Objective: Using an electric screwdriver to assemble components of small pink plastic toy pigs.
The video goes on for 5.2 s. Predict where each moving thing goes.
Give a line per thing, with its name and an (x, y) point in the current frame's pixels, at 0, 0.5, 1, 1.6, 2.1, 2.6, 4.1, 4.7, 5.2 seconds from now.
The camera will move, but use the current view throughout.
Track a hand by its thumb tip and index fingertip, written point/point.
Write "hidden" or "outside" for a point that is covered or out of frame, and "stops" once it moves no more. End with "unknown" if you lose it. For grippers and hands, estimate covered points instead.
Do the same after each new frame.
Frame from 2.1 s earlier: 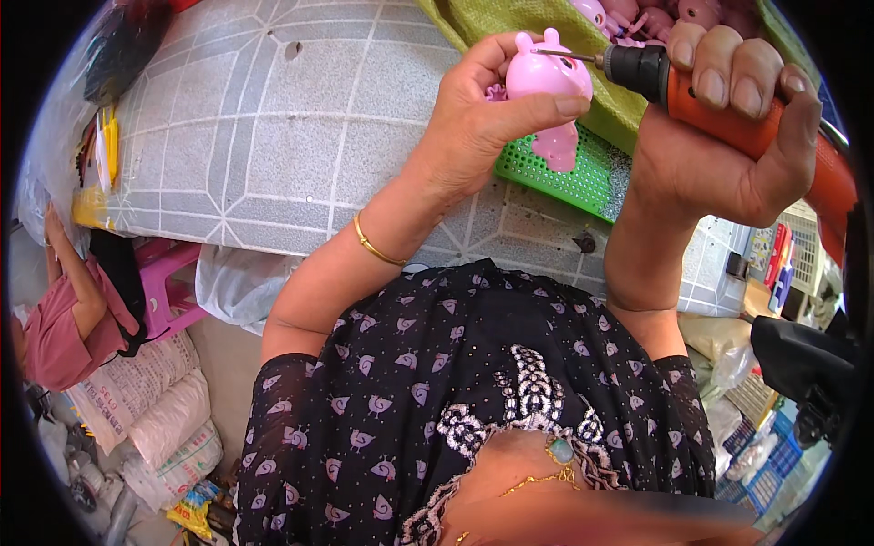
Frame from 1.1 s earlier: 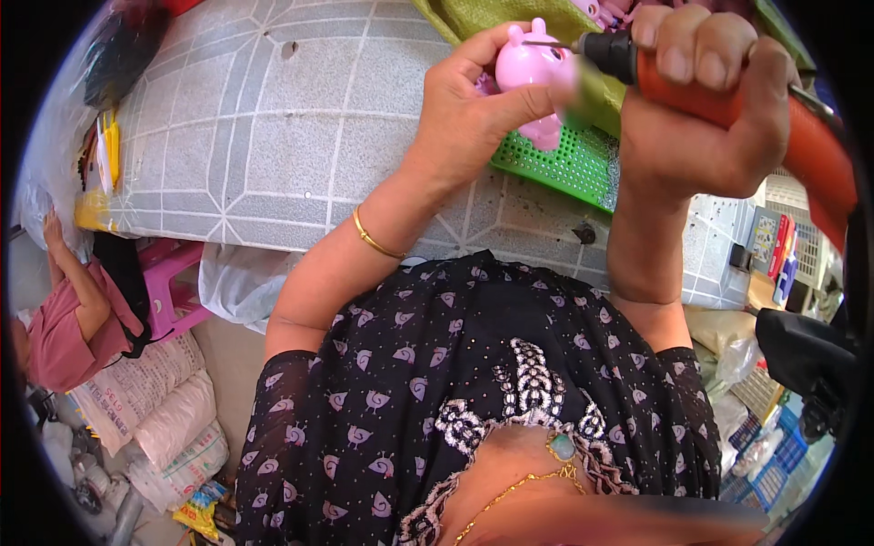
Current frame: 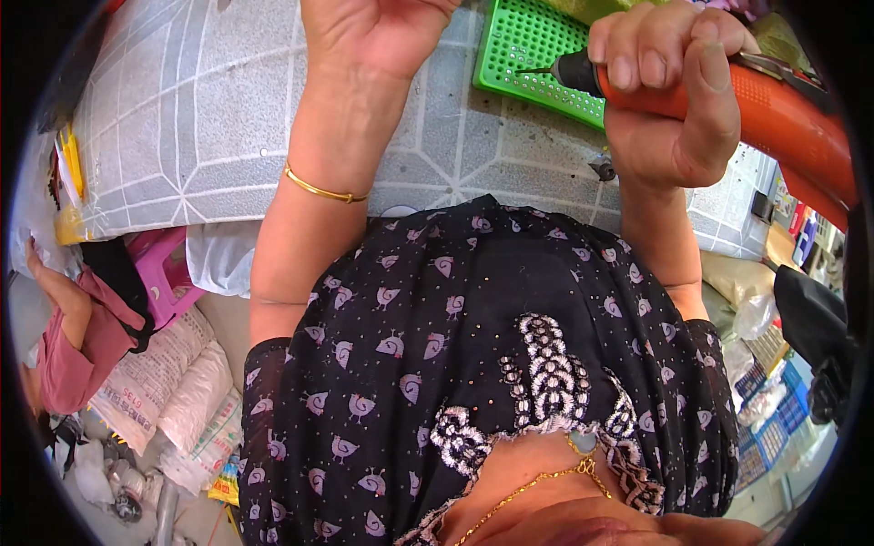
pink plastic toy pig: hidden hidden outside outside outside outside (417, 7) stops
orange electric screwdriver: (703, 98) (692, 88) (731, 102) (750, 5) outside outside (717, 104) (703, 98) (702, 97)
right hand: (758, 102)/(729, 53) (751, 92)/(716, 42) (796, 99)/(775, 52) unknown

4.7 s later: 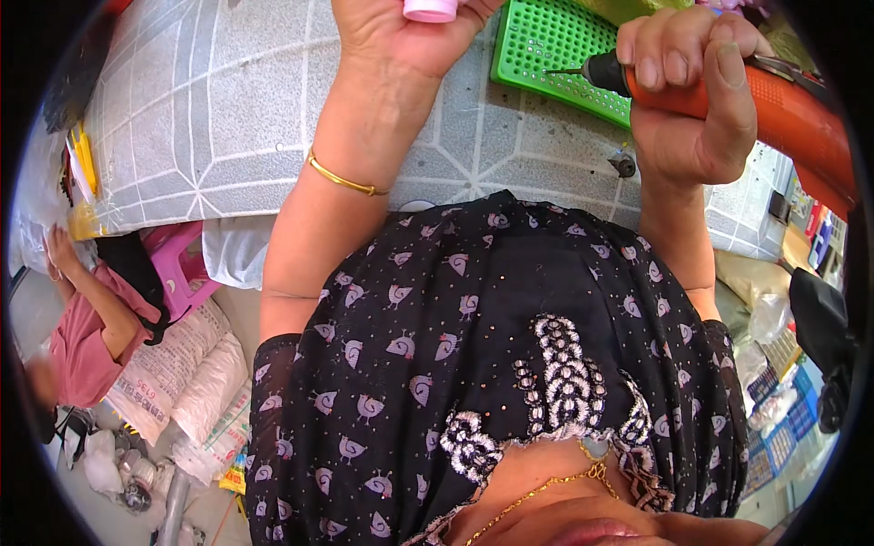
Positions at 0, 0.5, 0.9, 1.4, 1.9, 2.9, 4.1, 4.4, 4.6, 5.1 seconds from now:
pink plastic toy pig: (430, 8) (432, 5) outside outside outside outside outside outside outside outside
orange electric screwdriver: (724, 96) (723, 95) (772, 104) (737, 5) outside (726, 9) (726, 7) outside (715, 1) hidden
right hand: (791, 105)/(776, 74) (777, 91)/(763, 57) unknown

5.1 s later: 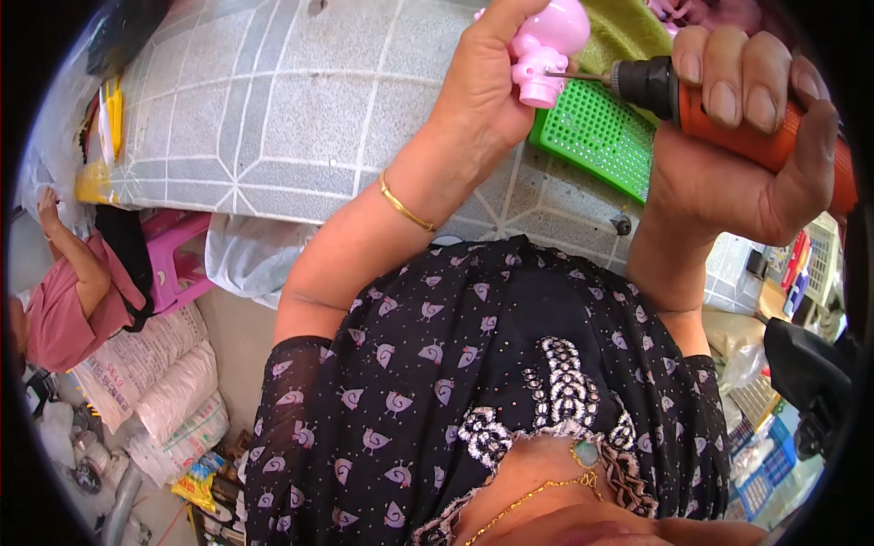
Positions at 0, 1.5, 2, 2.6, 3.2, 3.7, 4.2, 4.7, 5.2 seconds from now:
pink plastic toy pig: (549, 44) (582, 93) (572, 88) (579, 93) (574, 105) (587, 105) (572, 98) (592, 104) (613, 130)
orange electric screwdriver: (735, 117) (811, 165) (817, 171) (813, 172) (795, 163) (802, 167) (803, 169) (795, 160) (778, 169)
left hand: outside (585, 36)/(631, 70) (522, 32)/(612, 58) (547, 43)/(621, 63) (534, 60)/(620, 76) (578, 67)/(628, 71) (505, 34)/(620, 70) (567, 42)/(625, 78) (605, 85)/(648, 91)

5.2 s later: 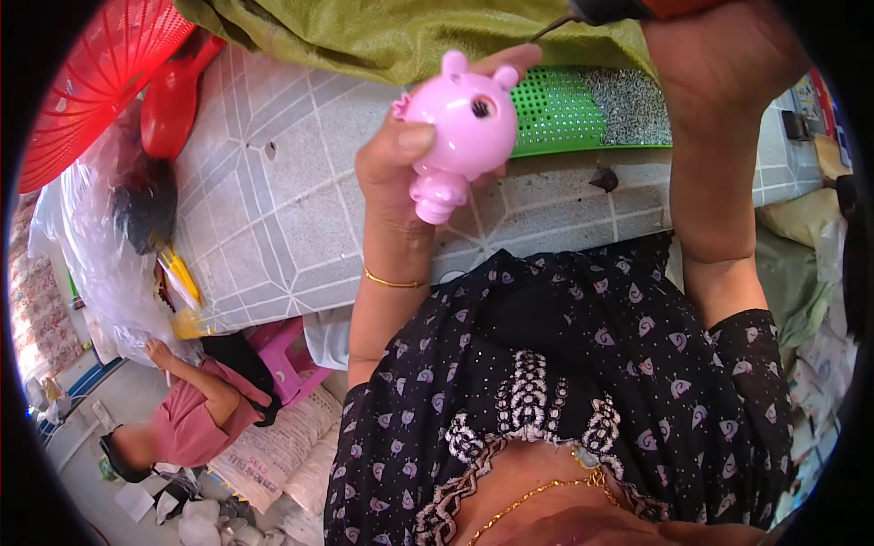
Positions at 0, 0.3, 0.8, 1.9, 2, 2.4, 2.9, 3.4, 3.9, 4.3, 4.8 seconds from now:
pink plastic toy pig: (459, 131) (379, 106) (374, 125) (390, 135) (388, 137) (390, 136) (399, 103) (408, 80) (407, 78) (412, 76) (416, 77)
orange electric screwdriver: (642, 5) (666, 48) (610, 91) (580, 102) (576, 100) (584, 102) (633, 49) (433, 44) (405, 66) (465, 24) (462, 34)
left hand: (391, 122)/(489, 54) (294, 92)/(410, 22) (297, 79)/(357, 23) (295, 73)/(374, 24) (294, 74)/(371, 26) (294, 74)/(368, 29) (322, 59)/(380, 36) (344, 55)/(378, 38) (350, 54)/(378, 37) (359, 53)/(387, 36) (367, 52)/(393, 34)

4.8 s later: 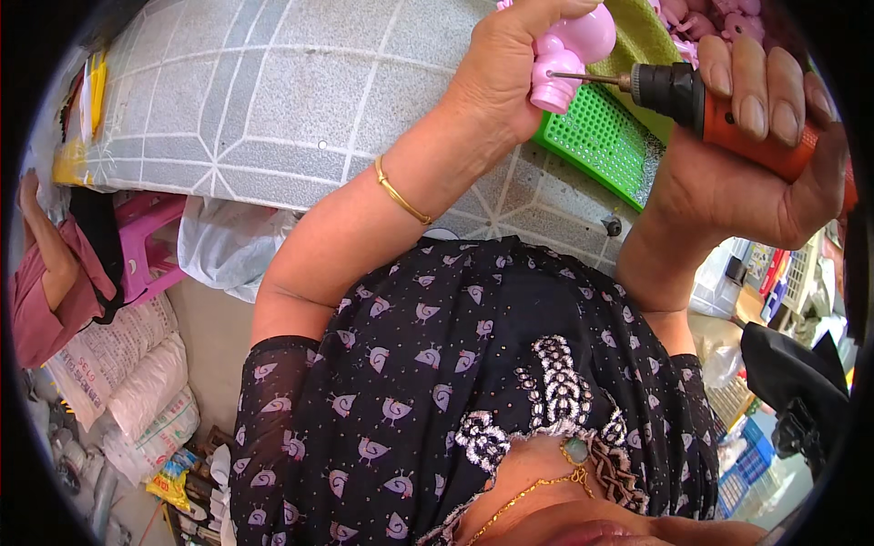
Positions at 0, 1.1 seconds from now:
orange electric screwdriver: (735, 117) (743, 136)
right hand: (833, 158)/(817, 116) (818, 155)/(782, 157)

